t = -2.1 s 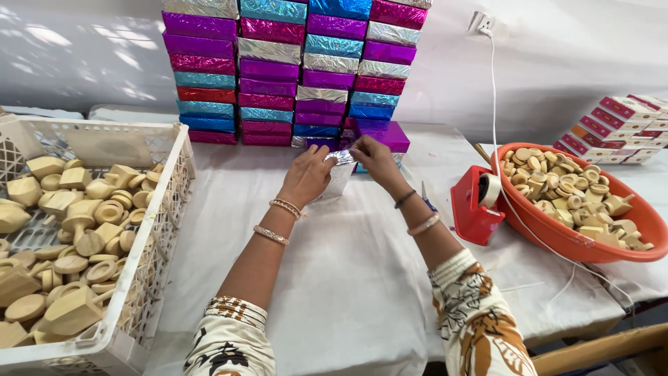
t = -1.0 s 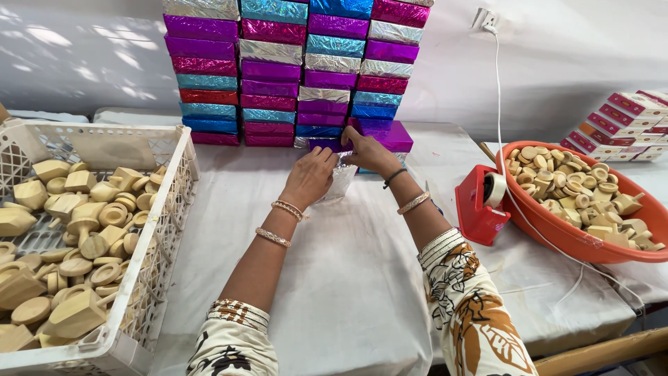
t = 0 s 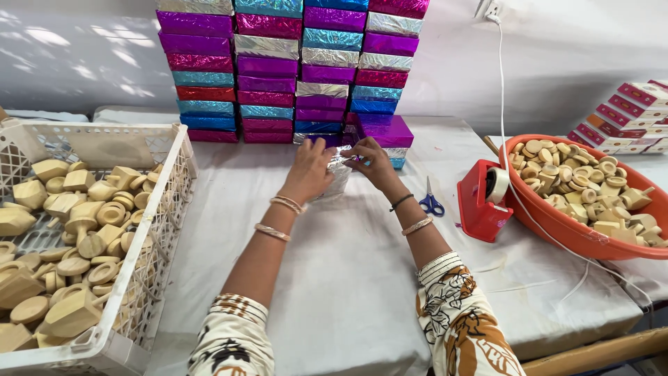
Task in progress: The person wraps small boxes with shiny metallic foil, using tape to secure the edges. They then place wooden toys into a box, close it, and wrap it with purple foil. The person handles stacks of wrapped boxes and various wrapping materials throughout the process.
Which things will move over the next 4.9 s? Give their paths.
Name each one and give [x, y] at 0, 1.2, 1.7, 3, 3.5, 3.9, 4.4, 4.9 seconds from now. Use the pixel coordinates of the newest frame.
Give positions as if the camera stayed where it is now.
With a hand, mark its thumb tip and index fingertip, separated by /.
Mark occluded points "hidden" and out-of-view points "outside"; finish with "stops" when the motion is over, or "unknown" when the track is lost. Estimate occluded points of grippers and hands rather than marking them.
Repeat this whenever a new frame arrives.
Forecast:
silver foil-wrapped box: [338, 170] [328, 169] [328, 167] [329, 166] [326, 169] [323, 174] stops
piece of clear tape: hidden hidden hidden [501, 209] [421, 179] [327, 149] hidden hidden
left hand: [329, 172]/[333, 151] [316, 161]/[316, 154] [316, 160]/[316, 153] [319, 162]/[316, 154] [317, 164]/[313, 156] [317, 165]/[312, 157] [318, 165]/[313, 155] [320, 165]/[319, 149]
right hand: [345, 164]/[342, 152] [497, 167]/[502, 172] [496, 191]/[502, 196] [501, 209]/[500, 210] [419, 187]/[421, 188] [329, 145]/[332, 145] [323, 147]/[329, 145] [323, 151]/[326, 138]

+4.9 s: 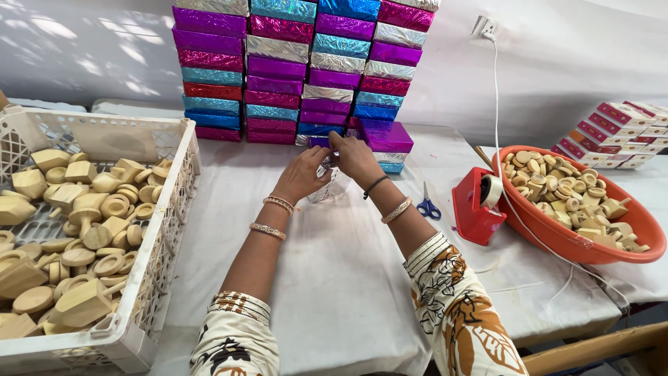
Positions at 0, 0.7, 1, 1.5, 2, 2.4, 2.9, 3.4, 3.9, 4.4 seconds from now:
silver foil-wrapped box: [328, 180] [335, 179] [351, 170] [341, 188] [336, 181] [323, 180] [322, 181] [325, 164] [330, 147] [329, 149]
left hand: [330, 170]/[330, 154] [329, 172]/[329, 159] [342, 182]/[341, 163] [320, 181]/[311, 173] [314, 169]/[309, 159] [308, 166]/[298, 150] [304, 169]/[292, 151] [293, 156]/[289, 154] [302, 135]/[297, 145] [303, 140]/[289, 140]
right hand: [332, 157]/[335, 144] [335, 157]/[343, 148] [376, 145]/[370, 152] [374, 162]/[351, 163] [372, 160]/[357, 172] [345, 165]/[329, 173] [338, 166]/[332, 177] [366, 157]/[344, 168] [371, 167]/[354, 177] [362, 166]/[350, 167]

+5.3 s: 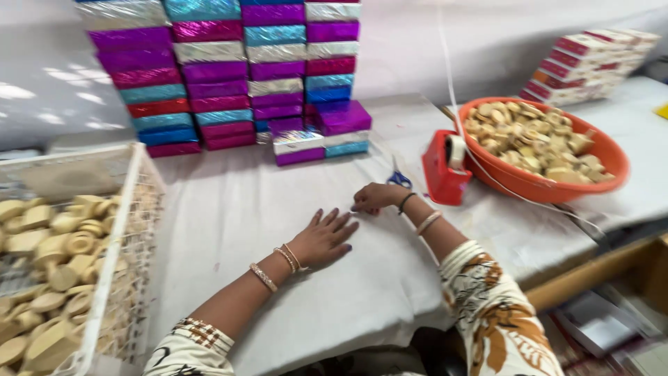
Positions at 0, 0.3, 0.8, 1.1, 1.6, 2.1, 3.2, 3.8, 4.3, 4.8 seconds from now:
cream and red printed box lid: hidden hidden outside outside [633, 354] [625, 269] [308, 182] [307, 156] [360, 152] [355, 162]
white box base: hidden hidden hidden hidden hidden [625, 278] [303, 193] [297, 187] [297, 187] [296, 193]
left hand: [349, 249]/[356, 223] [374, 301]/[398, 276] [373, 308]/[396, 282] [376, 306]/[398, 281] [375, 296]/[397, 274] [379, 294]/[402, 274] [371, 295]/[383, 280] [84, 159]/[68, 162] outside/[1, 236] outside
right hand: [353, 209]/[362, 211] [540, 229]/[549, 240] outside outside outside [615, 277]/[638, 262] [306, 172]/[309, 148] [296, 151]/[302, 128] [375, 136]/[368, 131] [324, 212]/[321, 199]

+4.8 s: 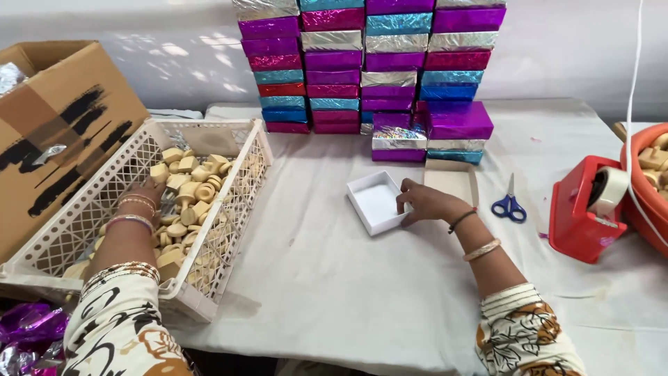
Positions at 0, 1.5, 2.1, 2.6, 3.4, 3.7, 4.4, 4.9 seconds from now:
square wooden spinning top: hidden [259, 119] [377, 187] [389, 183] [381, 183] stops
left hand: [153, 206]/[164, 187] [269, 134]/[264, 113] [370, 189]/[380, 179] [384, 190]/[388, 173] [170, 185]/[160, 173] [170, 208]/[174, 178] [187, 173]/[184, 171] [300, 134]/[306, 129]
right hand: [403, 227]/[403, 213] [394, 193]/[391, 203] [393, 199]/[396, 184] [394, 200]/[404, 170] [400, 179]/[400, 174] [400, 176]/[402, 174] [406, 182]/[407, 176] [400, 182]/[402, 179]

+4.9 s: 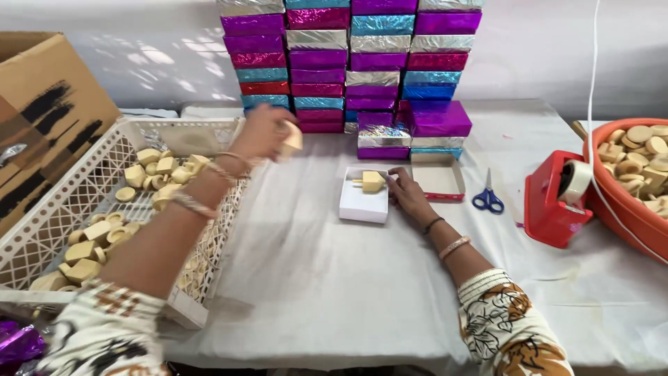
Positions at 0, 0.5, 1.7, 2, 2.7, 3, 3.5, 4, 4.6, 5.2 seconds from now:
square wooden spinning top: [291, 138] [359, 197] [361, 202] [366, 207] [358, 205] stops
left hand: [289, 130]/[295, 126] [370, 184]/[357, 180] [362, 211]/[369, 199] [361, 221]/[365, 205] [254, 140]/[255, 141] [141, 177]/[137, 170] [140, 188]/[140, 186] [139, 183]/[138, 185] [144, 192]/[140, 187] [135, 205]/[130, 193]

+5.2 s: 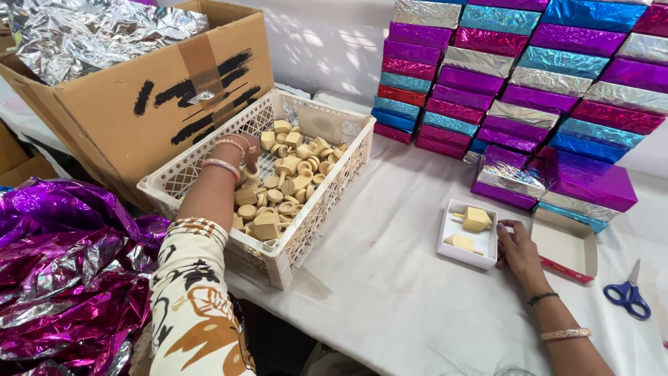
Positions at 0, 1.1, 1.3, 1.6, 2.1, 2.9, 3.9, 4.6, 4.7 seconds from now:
small round wooden toy: hidden [497, 208] [494, 208] [497, 210] [498, 211] [504, 212] [489, 227] [487, 236] [487, 236]
left hand: [258, 169]/[257, 157] [502, 210]/[509, 201] [501, 207]/[504, 196] [509, 199]/[506, 191] [517, 204]/[502, 200] [500, 218]/[511, 203] [487, 237]/[497, 224] [475, 236]/[494, 222] [474, 233]/[494, 221]
right hand: [499, 226]/[498, 227] [509, 216]/[506, 208] [507, 216]/[503, 210] [508, 216]/[505, 207] [509, 214]/[502, 205] [519, 212]/[507, 211] [520, 218]/[514, 219] [499, 232]/[498, 226] [496, 231]/[497, 226]

